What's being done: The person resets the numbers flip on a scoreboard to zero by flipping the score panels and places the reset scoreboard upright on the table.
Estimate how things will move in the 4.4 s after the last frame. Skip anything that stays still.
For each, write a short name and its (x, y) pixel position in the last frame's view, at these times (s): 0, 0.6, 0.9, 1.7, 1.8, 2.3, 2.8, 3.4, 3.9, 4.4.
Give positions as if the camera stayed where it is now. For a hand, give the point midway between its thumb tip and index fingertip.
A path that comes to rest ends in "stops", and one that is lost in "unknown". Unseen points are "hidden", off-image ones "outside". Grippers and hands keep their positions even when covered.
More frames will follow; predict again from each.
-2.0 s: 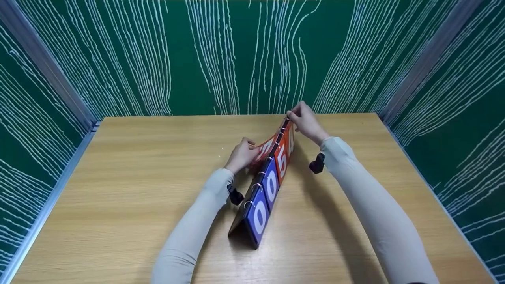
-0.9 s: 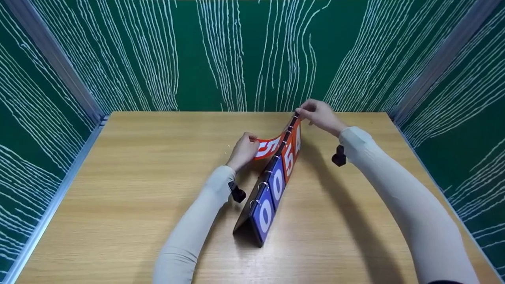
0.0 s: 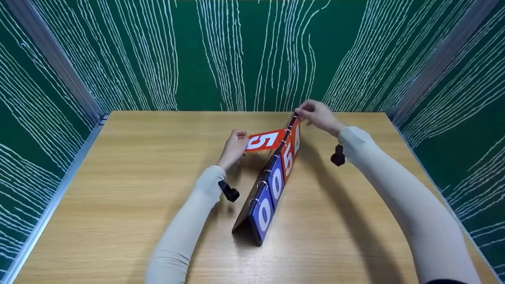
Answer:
red 5/6 number card: (264, 140) (263, 140) (263, 140) (262, 135) (261, 133) (261, 126) (264, 119) (281, 112) (293, 124) (315, 144)
left hand: (257, 133) (255, 131) (256, 132) (248, 124) (248, 122) (249, 113) (261, 111) (290, 119) (299, 131) (302, 144)
right hand: (306, 109) (313, 113) (300, 139) (261, 207) (260, 207) (259, 210) stops

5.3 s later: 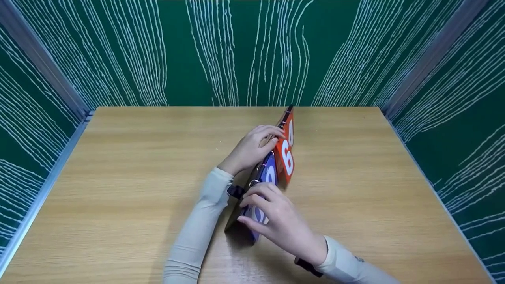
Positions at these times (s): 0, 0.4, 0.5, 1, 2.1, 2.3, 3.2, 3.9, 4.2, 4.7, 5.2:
left hand: (292, 136) (283, 131) (281, 131) (284, 134) (281, 135) (281, 136) (276, 146) (274, 145) (273, 145) (268, 144) (261, 139)

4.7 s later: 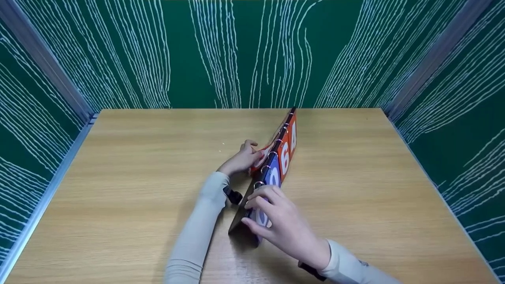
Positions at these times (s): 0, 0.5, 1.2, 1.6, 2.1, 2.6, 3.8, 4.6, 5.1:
red 6/8 number card: (264, 155) (260, 153) (261, 142) (258, 138) (255, 127) (257, 119) (265, 112) (288, 111) (308, 125)
left hand: (271, 146) (264, 141) (255, 138) (248, 129) (242, 116) (241, 108) (274, 117) (289, 130) (294, 138)

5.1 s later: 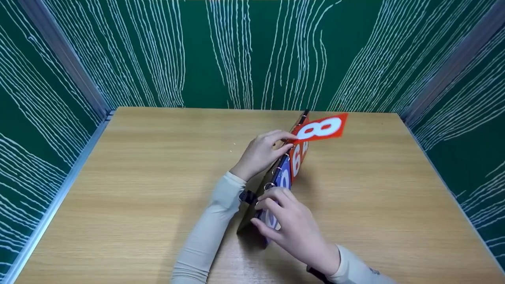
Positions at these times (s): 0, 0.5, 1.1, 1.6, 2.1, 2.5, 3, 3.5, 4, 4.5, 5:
red 6/8 number card: (320, 129) (323, 142) (324, 142) (321, 147) (308, 153) (316, 152) (296, 161) stops
left hand: (306, 141) (305, 142) (304, 138) (303, 136) (306, 140) (306, 139) (307, 140) (304, 136) (296, 137) (293, 141) (291, 146)

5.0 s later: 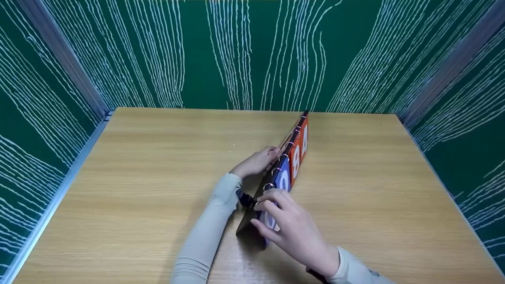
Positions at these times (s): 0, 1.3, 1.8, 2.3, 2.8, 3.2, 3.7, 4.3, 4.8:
red 8/9 number card: hidden hidden hidden (271, 162) (271, 159) (273, 148) (270, 139) (269, 121) (283, 114)
left hand: (290, 147) (285, 146) (286, 146) (286, 145) (281, 144) (269, 139) (258, 124) (262, 109) (289, 115)

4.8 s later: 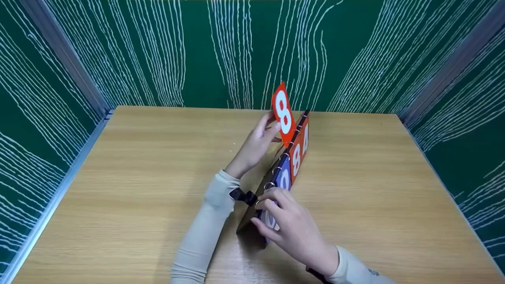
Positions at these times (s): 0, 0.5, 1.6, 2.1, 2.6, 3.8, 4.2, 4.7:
red 8/9 number card: (283, 114) (307, 111) (307, 157) stops
left hand: (290, 115) (305, 131) (308, 145) (308, 144) (305, 141) (293, 142) (292, 148) (290, 152)

